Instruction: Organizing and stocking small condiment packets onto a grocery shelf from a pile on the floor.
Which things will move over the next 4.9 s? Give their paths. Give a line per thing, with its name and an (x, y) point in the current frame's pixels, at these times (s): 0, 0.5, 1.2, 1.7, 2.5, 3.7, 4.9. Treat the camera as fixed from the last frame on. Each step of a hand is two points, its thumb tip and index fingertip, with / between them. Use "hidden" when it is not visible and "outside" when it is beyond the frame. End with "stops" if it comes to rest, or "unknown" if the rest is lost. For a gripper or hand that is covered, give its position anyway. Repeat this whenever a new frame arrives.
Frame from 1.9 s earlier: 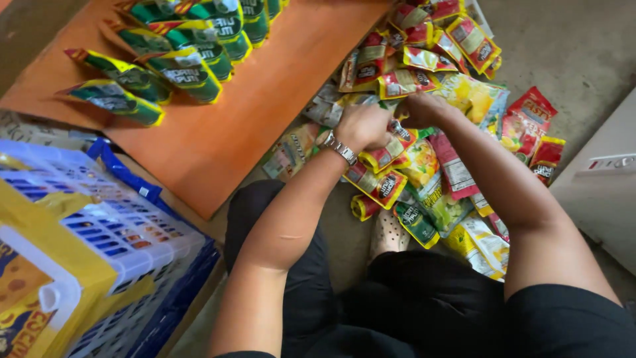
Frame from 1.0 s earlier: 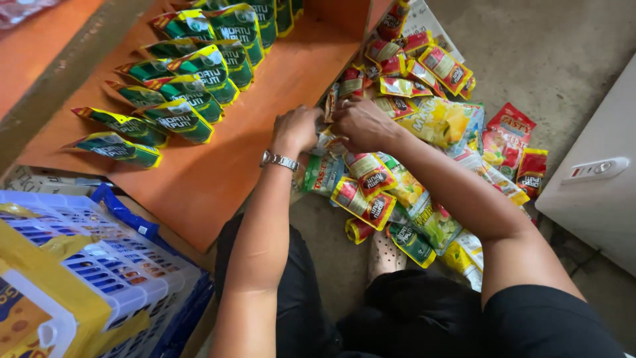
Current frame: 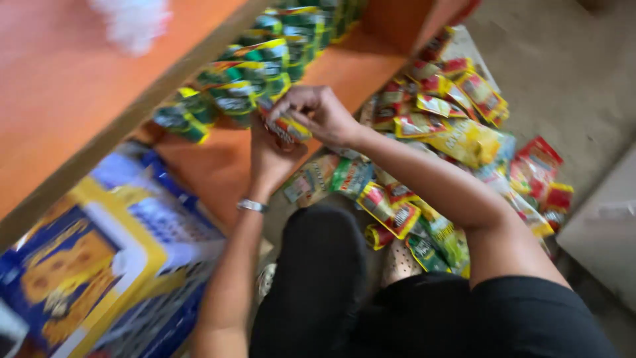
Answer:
red Datu Puti pouch: (284, 126) (229, 152) (229, 132) (226, 129) (219, 133) stops
red Datu Puti pouch: (391, 103) (391, 103) (391, 103) (391, 103) hidden (393, 105) (328, 111)
left hand: (307, 144)/(276, 104) (257, 158)/(224, 145) (258, 139)/(211, 130) (259, 145)/(222, 139) (434, 96)/(417, 80) (381, 108)/(357, 91) (287, 76)/(300, 74)
right hand: (287, 112)/(277, 115) (241, 149)/(214, 146) (242, 128)/(212, 117) (271, 119)/(256, 107) (392, 117)/(395, 109) (411, 74)/(410, 81) (345, 94)/(336, 95)

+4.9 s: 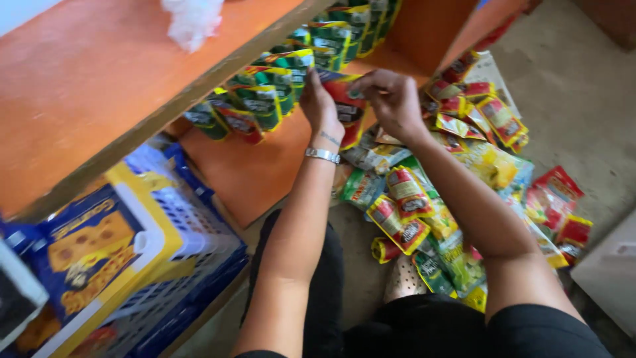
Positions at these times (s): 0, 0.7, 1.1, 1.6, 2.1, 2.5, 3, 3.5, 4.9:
red Datu Puti pouch: (345, 105) (292, 131) (230, 160) (227, 143) (216, 145) (213, 142) (218, 139) stops
red Datu Puti pouch: (406, 191) (406, 191) (406, 191) (406, 191) (406, 191) (406, 191) (401, 191) (392, 133) (392, 94)
left hand: (307, 71)/(319, 70) (326, 147)/(281, 114) (258, 155)/(221, 147) (247, 157)/(224, 146) (235, 158)/(215, 144) (269, 133)/(230, 126) (437, 113)/(406, 80) (395, 114)/(380, 108) (408, 115)/(388, 96)
right hand: (363, 90)/(355, 90) (304, 124)/(294, 120) (259, 157)/(241, 150) (285, 159)/(270, 148) (313, 151)/(300, 144) (382, 165)/(387, 162) (390, 193)/(399, 167) (374, 152)/(382, 127) (409, 67)/(410, 74)

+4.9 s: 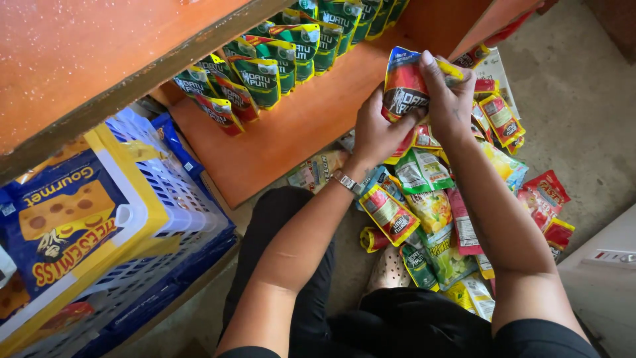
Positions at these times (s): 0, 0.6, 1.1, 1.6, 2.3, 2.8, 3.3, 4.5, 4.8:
red Datu Puti pouch: (407, 86) (406, 78) (410, 92) (416, 93) (416, 99) (417, 94) (354, 119) (177, 111) (172, 110)
left hand: (421, 110)/(402, 87) (421, 123)/(377, 61) (405, 110)/(388, 65) (422, 122)/(390, 65) (415, 133)/(393, 73) (416, 128)/(392, 74) (363, 157)/(332, 106) (200, 117)/(155, 106) (208, 110)/(169, 114)
right hand: (429, 58)/(428, 66) (443, 48)/(419, 61) (406, 60)/(426, 81) (436, 46)/(415, 75) (426, 52)/(415, 75) (423, 48)/(416, 66) (348, 82)/(348, 72) (320, 124)/(316, 122) (327, 123)/(322, 120)

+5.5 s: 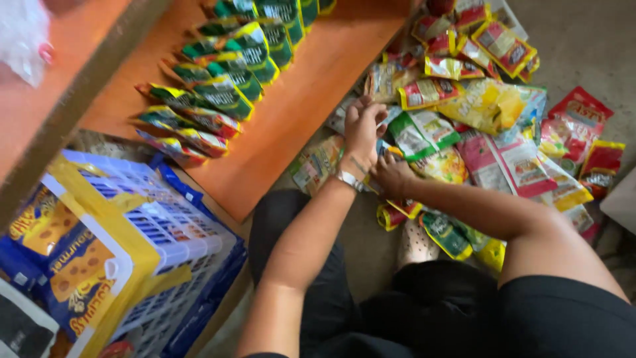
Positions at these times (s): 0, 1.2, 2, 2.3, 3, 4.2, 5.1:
red Datu Puti pouch: (401, 202) (348, 103) (379, 52) (371, 32) (357, 35) outside outside
left hand: (379, 106)/(370, 101) (349, 92)/(351, 80) (385, 49)/(376, 28) (374, 28)/(365, 20) (338, 68)/(322, 59) (380, 113)/(371, 81) (414, 131)/(415, 86)
right hand: (382, 200)/(373, 168) (372, 94)/(378, 82) outside outside (350, 27)/(346, 21) (396, 1)/outside (421, 155)/(425, 141)

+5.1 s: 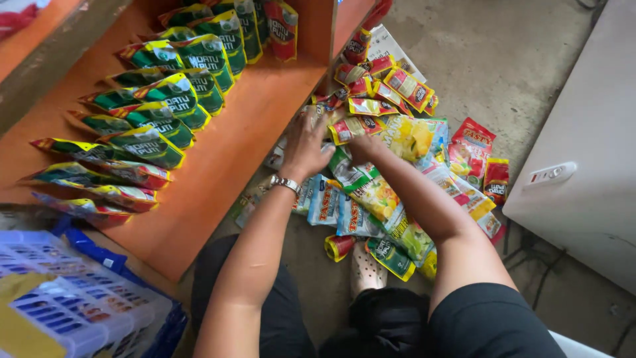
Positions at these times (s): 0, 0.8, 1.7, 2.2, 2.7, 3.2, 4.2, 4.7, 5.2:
red Datu Puti pouch: (356, 128) (356, 128) (355, 115) (361, 92) (269, 84) (259, 91) (291, 88) (276, 89) (266, 68)
left hand: (333, 149)/(324, 110) (326, 159)/(323, 124) (324, 159)/(321, 128) (320, 156)/(315, 126) (231, 87)/(275, 77) (279, 97)/(272, 92) (315, 121)/(298, 103) (298, 107)/(281, 97) (286, 98)/(265, 84)
right hand: (348, 170)/(350, 157) (352, 158)/(347, 143) (329, 134)/(324, 125) (330, 112)/(331, 102) (299, 88)/(305, 72) (294, 88)/(289, 79) (296, 78)/(297, 79) (289, 87)/(303, 98) (281, 66)/(279, 70)

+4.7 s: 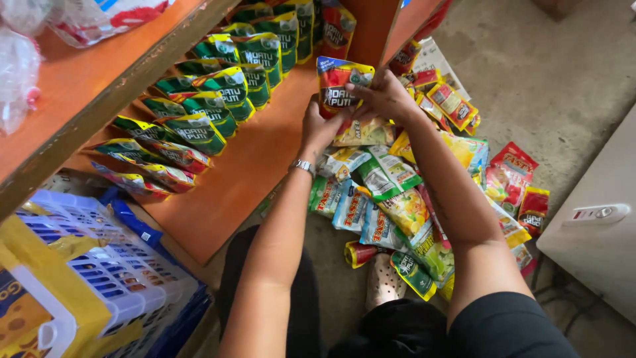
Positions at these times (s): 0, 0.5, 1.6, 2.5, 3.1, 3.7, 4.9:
red Datu Puti pouch: (342, 89) (328, 66) (329, 43) (335, 42) stops
red Datu Puti pouch: (423, 114) (423, 114) (423, 114) (423, 114) (423, 114) (420, 124) (352, 95)
left hand: (349, 109)/(333, 97) (336, 98)/(317, 82) (327, 102)/(316, 80) (356, 99)/(361, 88) (361, 111)/(363, 104) (378, 129)/(380, 127) (330, 84)/(345, 95)
right hand: (347, 89)/(357, 101) (339, 66)/(335, 70) (333, 55)/(332, 55) (353, 82)/(354, 72) (412, 141)/(417, 134) (408, 129)/(395, 136) (366, 92)/(367, 100)

